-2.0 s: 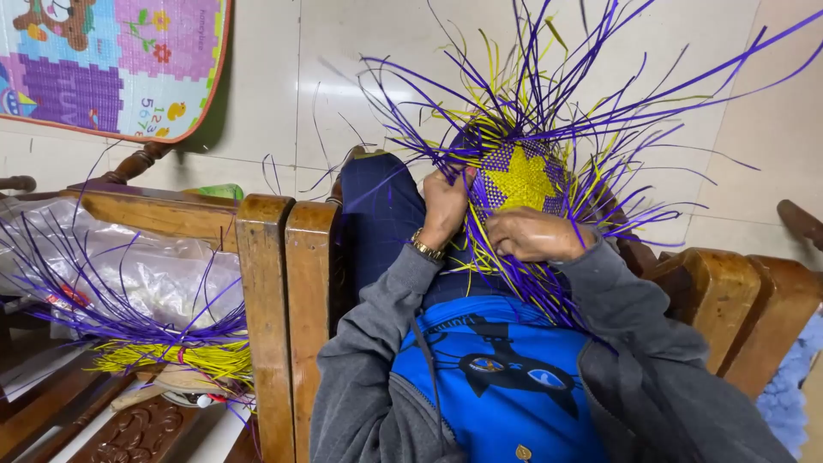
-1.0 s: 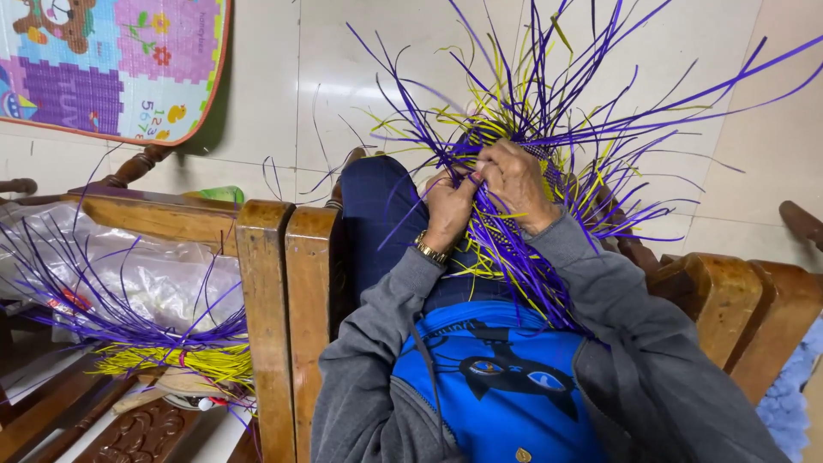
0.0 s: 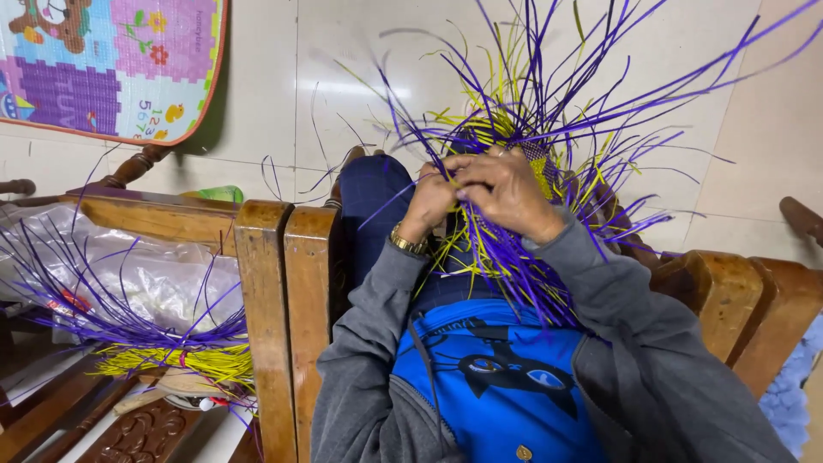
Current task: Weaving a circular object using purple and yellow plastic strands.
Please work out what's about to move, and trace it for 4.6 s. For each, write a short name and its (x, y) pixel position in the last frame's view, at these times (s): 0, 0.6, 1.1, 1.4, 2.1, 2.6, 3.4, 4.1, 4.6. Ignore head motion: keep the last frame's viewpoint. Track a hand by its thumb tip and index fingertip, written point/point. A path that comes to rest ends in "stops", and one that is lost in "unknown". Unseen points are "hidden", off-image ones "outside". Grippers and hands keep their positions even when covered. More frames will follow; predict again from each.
left hand: (477, 185)/(479, 158) (463, 165)/(459, 162) (488, 178)/(472, 174) (471, 179)/(466, 176) (465, 171)/(471, 168) (463, 171)/(468, 173) (469, 173)/(473, 173) stops
right hand: (460, 186)/(455, 187) (423, 263)/(418, 267) (410, 268)/(413, 271) (431, 238)/(424, 236) (466, 168)/(460, 166) (474, 187)/(468, 189) (475, 160)/(471, 159) (480, 177)/(475, 182) (483, 164)/(477, 161)

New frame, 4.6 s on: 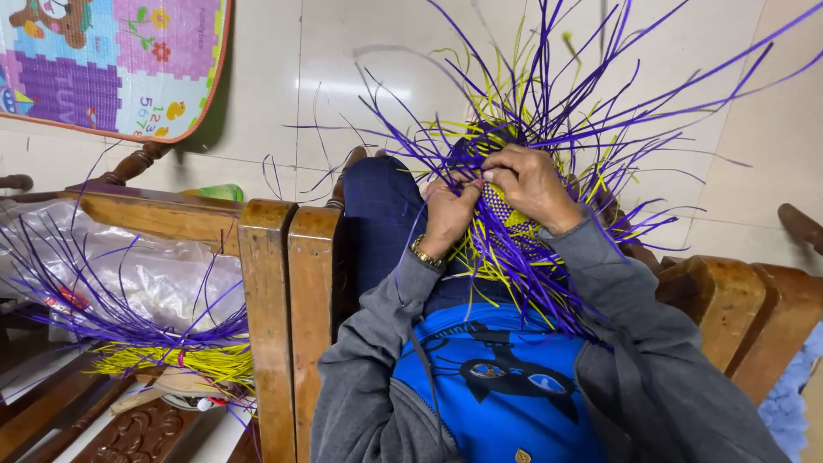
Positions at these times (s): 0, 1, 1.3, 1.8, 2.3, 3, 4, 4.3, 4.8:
left hand: (476, 182)/(479, 182) (481, 181)/(483, 175) (473, 175)/(479, 161) (480, 157)/(479, 158) (457, 189)/(460, 169) (474, 178)/(483, 167) (470, 168)/(469, 163) stops
right hand: (488, 169)/(483, 166) (483, 181)/(476, 171) (482, 182)/(482, 181) (468, 199)/(468, 170) (469, 201)/(475, 165) (480, 192)/(503, 111) (487, 181)/(486, 157) (485, 178)/(484, 160) (479, 176)/(480, 166)

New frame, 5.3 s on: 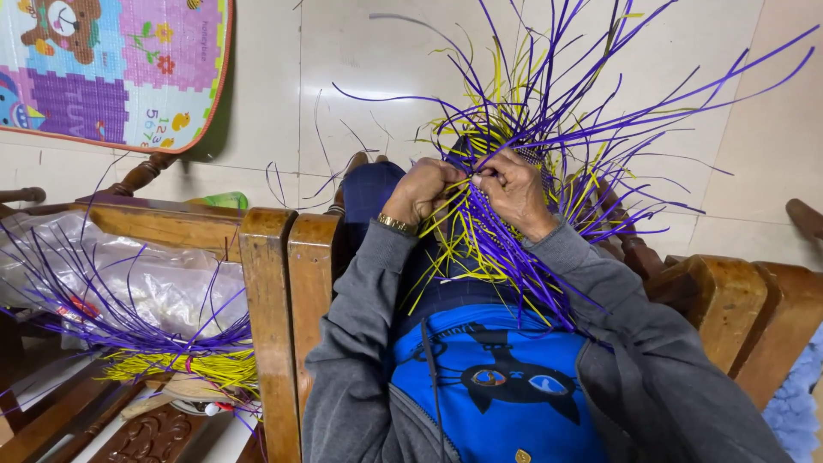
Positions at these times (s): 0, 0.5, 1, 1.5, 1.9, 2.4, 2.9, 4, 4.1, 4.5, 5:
left hand: (467, 172)/(468, 177) (465, 179)/(471, 171) (469, 183)/(476, 180) (478, 180)/(481, 180) (475, 187)/(485, 179) (472, 181)/(476, 184) (476, 185)/(477, 186) (478, 189)/(483, 182) (471, 188)/(476, 187) (482, 187)/(479, 187) (476, 183)/(476, 179)
right hand: (475, 176)/(475, 170) (471, 179)/(473, 171) (476, 187)/(477, 191) (492, 165)/(493, 167) (486, 176)/(482, 176) (483, 191)/(482, 201) (481, 152)/(476, 159) (479, 187)/(477, 185) (476, 205)/(473, 204) (510, 304)/(511, 303) (486, 189)/(479, 176)

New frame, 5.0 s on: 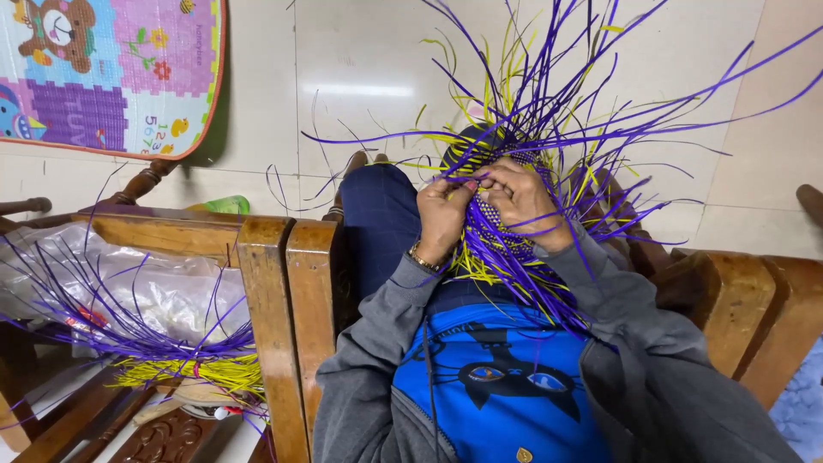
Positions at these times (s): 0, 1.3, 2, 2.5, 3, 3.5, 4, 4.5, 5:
right hand: (483, 190)/(476, 177) (482, 170)/(478, 174) (430, 226)/(420, 228) (419, 268)/(412, 272) (484, 179)/(484, 168) (478, 178)/(472, 167) (483, 164)/(483, 169) (480, 157)/(476, 166) (478, 188)/(473, 191)

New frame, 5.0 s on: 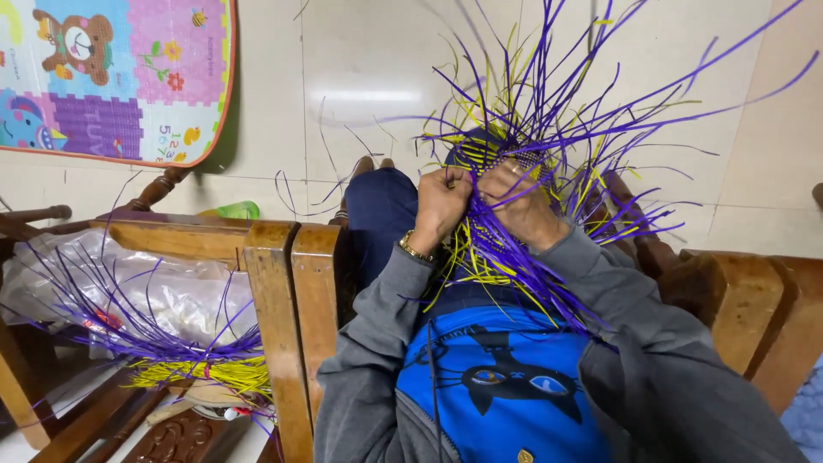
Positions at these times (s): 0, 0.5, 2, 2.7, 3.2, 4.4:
left hand: (467, 186)/(474, 182) (469, 184)/(476, 179) (480, 172)/(472, 182) (463, 173)/(472, 177) (466, 181)/(473, 183) (472, 185)/(474, 181)
right hand: (477, 189)/(472, 192) (486, 175)/(480, 174) (412, 273)/(420, 273) (476, 170)/(471, 163) (473, 188)/(472, 191) (479, 174)/(475, 173)

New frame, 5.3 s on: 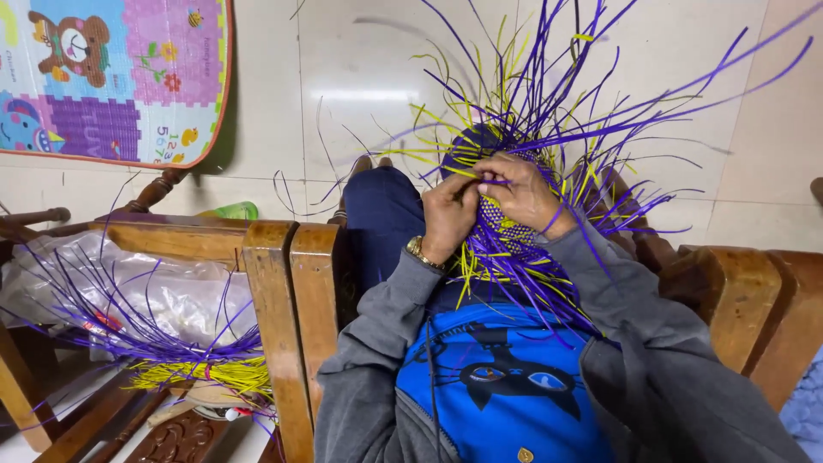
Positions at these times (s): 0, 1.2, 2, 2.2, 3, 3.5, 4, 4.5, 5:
left hand: (473, 184)/(483, 175) (466, 167)/(473, 171) (480, 180)/(479, 185) (462, 174)/(471, 174) (469, 179)/(474, 178) (471, 185)/(472, 186) (477, 180)/(474, 175) (477, 180)/(482, 165) (471, 178)/(456, 173)
right hand: (479, 186)/(472, 172) (492, 179)/(482, 162) (479, 159)/(483, 163) (482, 161)/(484, 161) (480, 167)/(477, 166) (470, 240)/(467, 248) (490, 178)/(488, 173) (488, 178)/(480, 178) (415, 274)/(417, 276)

